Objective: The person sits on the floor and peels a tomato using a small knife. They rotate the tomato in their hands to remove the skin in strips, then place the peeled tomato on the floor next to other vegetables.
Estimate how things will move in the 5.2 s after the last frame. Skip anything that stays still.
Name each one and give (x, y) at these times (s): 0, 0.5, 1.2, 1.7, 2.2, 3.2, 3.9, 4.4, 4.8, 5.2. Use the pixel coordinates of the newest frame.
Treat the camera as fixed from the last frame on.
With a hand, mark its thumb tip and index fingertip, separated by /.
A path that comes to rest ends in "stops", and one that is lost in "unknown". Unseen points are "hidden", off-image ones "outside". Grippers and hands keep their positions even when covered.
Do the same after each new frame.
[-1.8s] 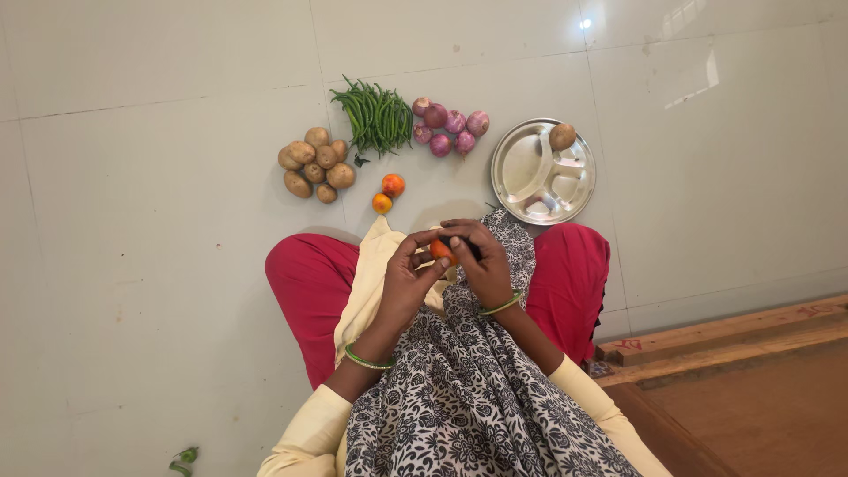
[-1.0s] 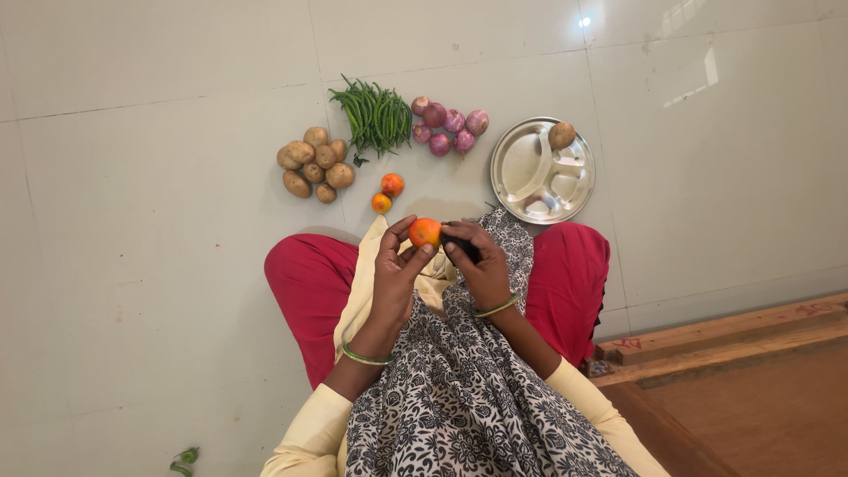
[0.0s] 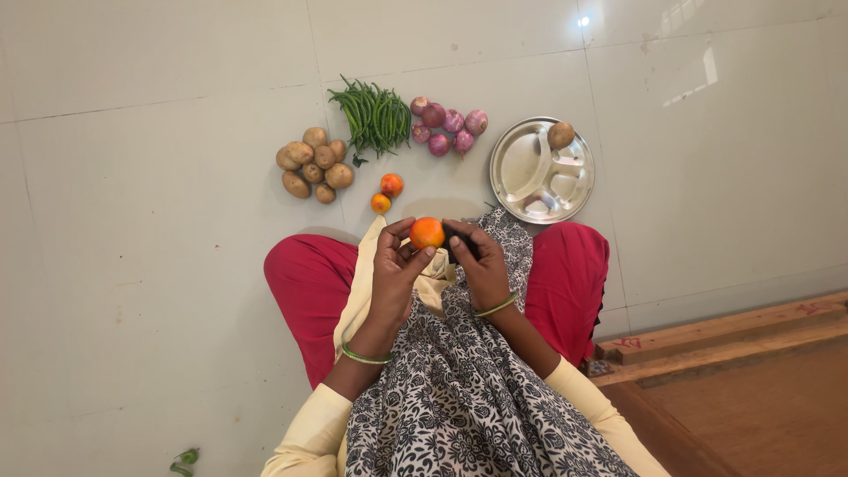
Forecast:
red-orange tomato: (427, 233) (438, 248) (430, 236) (451, 249) (438, 236) (445, 242) (429, 233) (453, 245) (467, 244) (475, 244)
small black cloth: (458, 242) (461, 243) (460, 242) (454, 230) (455, 242) (456, 228) (446, 257) (454, 265) (462, 262) (468, 261)
left hand: (431, 251)/(413, 222) (450, 265)/(431, 232) (440, 255)/(419, 225) (456, 270)/(442, 234) (436, 250)/(426, 226) (445, 261)/(437, 228) (436, 254)/(418, 216) (451, 273)/(451, 234) (314, 267)/(284, 247) (312, 383)/(295, 329)
right hand: (453, 241)/(445, 225) (453, 239)/(441, 227) (453, 239)/(445, 220) (469, 226)/(446, 221) (464, 231)/(446, 220) (470, 227)/(446, 220) (457, 245)/(443, 234) (468, 235)/(451, 225) (486, 234)/(464, 228) (496, 233)/(476, 233)

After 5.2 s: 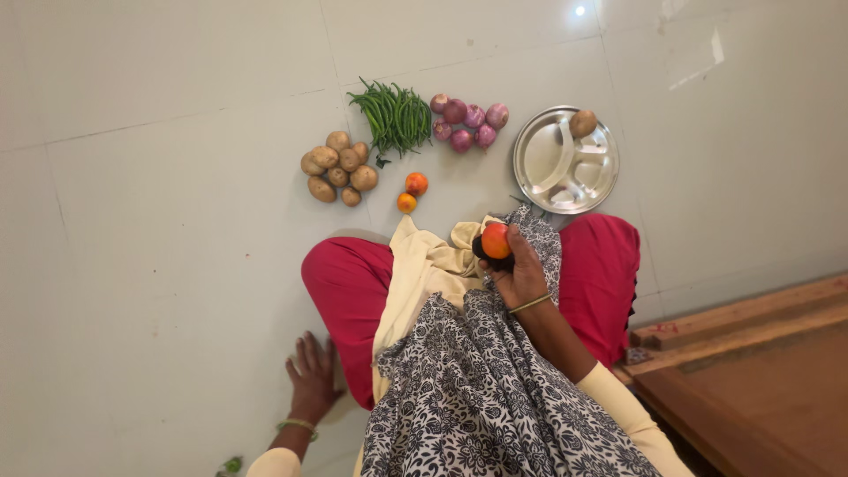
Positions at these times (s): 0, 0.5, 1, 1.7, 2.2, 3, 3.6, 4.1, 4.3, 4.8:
red-orange tomato: (497, 240) (507, 249) (583, 258) (596, 354) hidden hidden (594, 273) (507, 229) (488, 210) (489, 211)
small black cloth: (492, 257) (498, 267) (579, 278) hidden hidden hidden hidden hidden hidden (490, 227)
left hand: (344, 389)/(323, 335) (356, 405)/(344, 341) (350, 377)/(345, 345) (332, 377)/(323, 342) (341, 350)/(335, 317) (334, 354)/(328, 325) (319, 348)/(321, 327) (320, 422)/(314, 352) (313, 427)/(311, 352) (322, 431)/(317, 359)
right hand: (518, 228)/(497, 229) (533, 236)/(502, 235) (606, 255)/(608, 246) (593, 328)/(589, 336) (594, 318)/(585, 311) (580, 326)/(568, 322) (590, 272)/(583, 260) (492, 260)/(483, 233) (480, 238)/(469, 215) (482, 205)/(475, 201)

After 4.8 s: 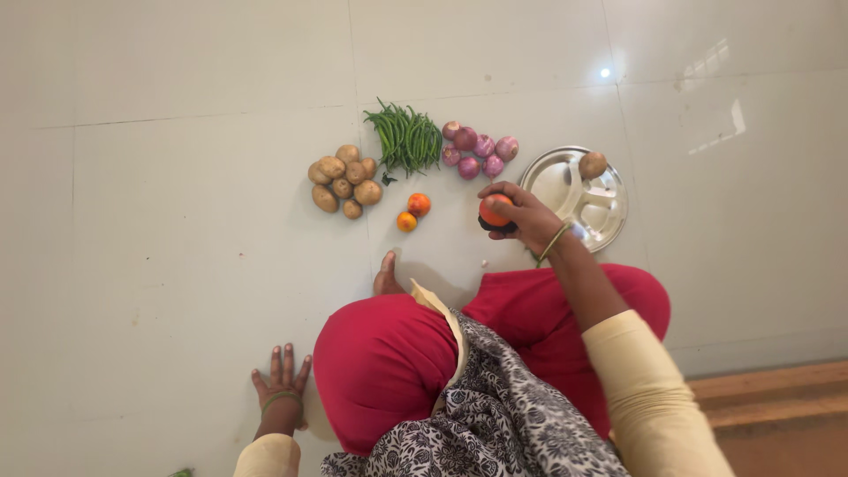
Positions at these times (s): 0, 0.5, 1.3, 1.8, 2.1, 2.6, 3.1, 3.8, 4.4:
red-orange tomato: (496, 209) (503, 216) (502, 219) (471, 215) (485, 225) (475, 219) (477, 228) (466, 216) (471, 214)
small black cloth: (496, 227) (501, 232) (501, 237) (490, 213) (490, 211) (490, 209) (486, 213) (490, 214) (486, 224)
left hand: (302, 431)/(308, 355) (288, 428)/(298, 365) (490, 228)/(476, 211) (487, 223)/(466, 206) (496, 242)/(486, 211) (489, 233)/(468, 216) (485, 245)/(472, 218) (482, 231)/(465, 204) (483, 228)/(458, 202)
right hand: (489, 202)/(483, 200) (510, 191)/(495, 203) (517, 196)/(496, 208) (493, 215)/(484, 197) (501, 205)/(484, 202) (494, 211)/(488, 205) (495, 220)/(481, 206) (493, 218)/(490, 205) (486, 217)/(481, 212)

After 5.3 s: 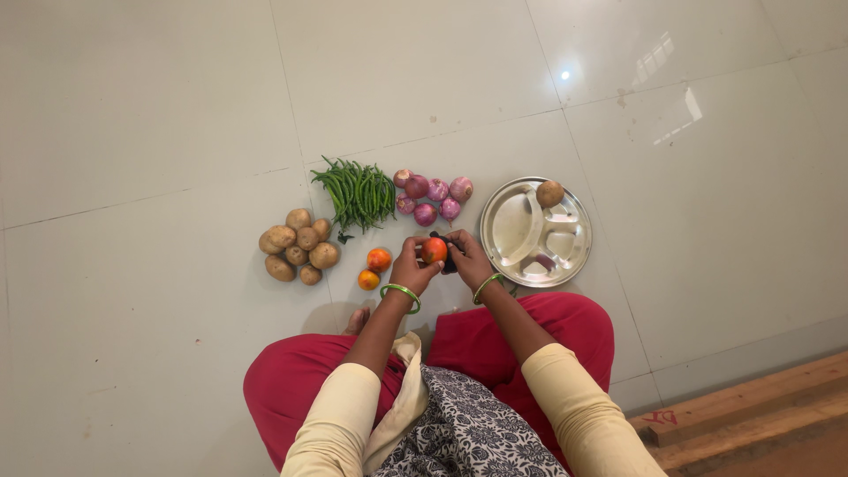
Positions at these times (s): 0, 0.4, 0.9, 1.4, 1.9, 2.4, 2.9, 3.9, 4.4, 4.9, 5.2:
red-orange tomato: (435, 250) (419, 242) (438, 262) (432, 247) (420, 249) (431, 252) (422, 245) (421, 241) (433, 253) (425, 243) (420, 247)
left hand: (444, 264)/(427, 239) (430, 253)/(410, 233) (447, 277)/(430, 249) (441, 260)/(424, 234) (435, 258)/(417, 232) (441, 262)/(423, 237) (437, 254)/(416, 233) (433, 247)/(413, 231) (447, 262)/(428, 242) (436, 249)/(418, 235) (437, 254)/(415, 239)

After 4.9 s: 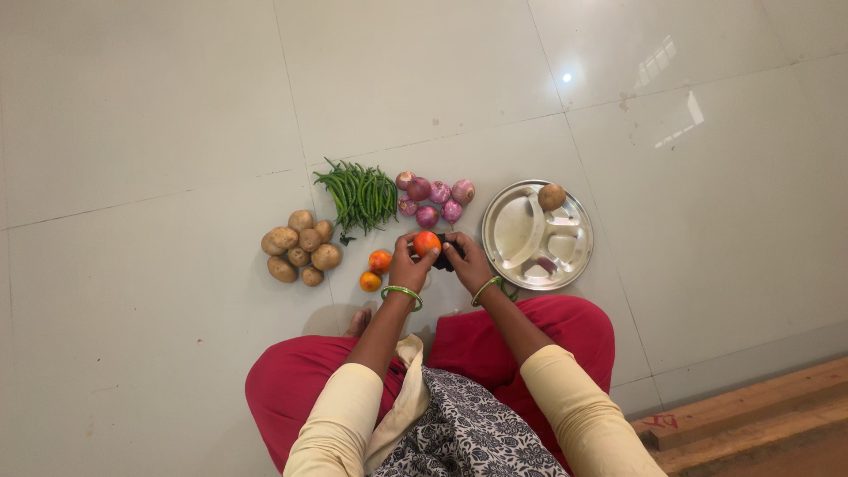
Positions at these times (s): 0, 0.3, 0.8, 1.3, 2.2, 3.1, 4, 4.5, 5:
red-orange tomato: (427, 244) (421, 248) (436, 253) (421, 248) (439, 256) (427, 291) (426, 277) (438, 270) (431, 267)
small black cloth: (447, 252) (442, 248) (449, 247) (443, 251) (447, 241) (427, 276) (429, 262) (443, 257) (436, 253)
left hand: (438, 250)/(419, 236) (438, 255)/(416, 240) (448, 263)/(430, 243) (436, 257)/(414, 238) (243, 342)/(188, 331) (294, 470)/outside (328, 460)/outside (233, 330)/(208, 314) (428, 263)/(412, 253)
right hand: (445, 244)/(442, 241) (440, 251)/(438, 241) (449, 239)/(441, 241) (440, 248)/(441, 244) (438, 252)/(438, 239) (418, 290)/(419, 280) (420, 274)/(420, 263) (432, 266)/(432, 255) (430, 264)/(428, 252)

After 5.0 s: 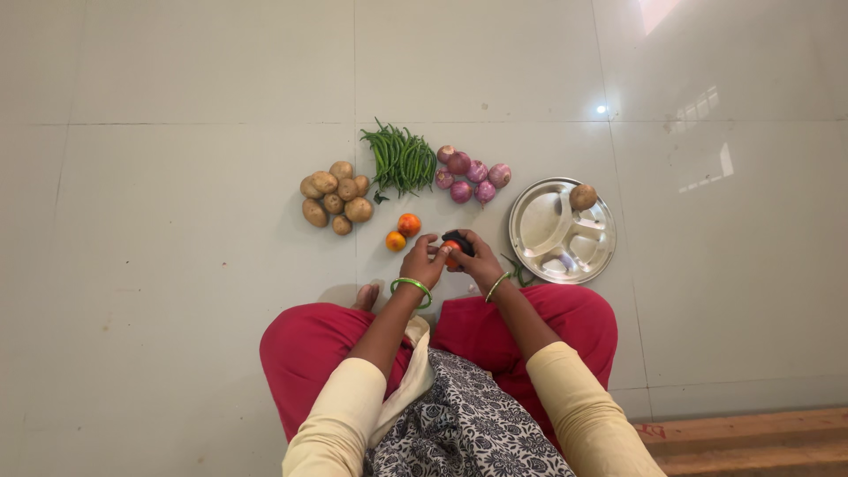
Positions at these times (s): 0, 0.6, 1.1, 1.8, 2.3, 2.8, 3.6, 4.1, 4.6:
red-orange tomato: (450, 253) (434, 241) (435, 242) (425, 232) (441, 245) (428, 232) (442, 240) (425, 233) (437, 234)
left hand: (449, 248)/(434, 236) (434, 240)/(431, 231) (449, 248)/(435, 230) (433, 235)/(418, 218) (449, 254)/(438, 231) (432, 236)/(418, 218) (448, 248)/(435, 226) (435, 240)/(419, 221) (444, 243)/(432, 222)

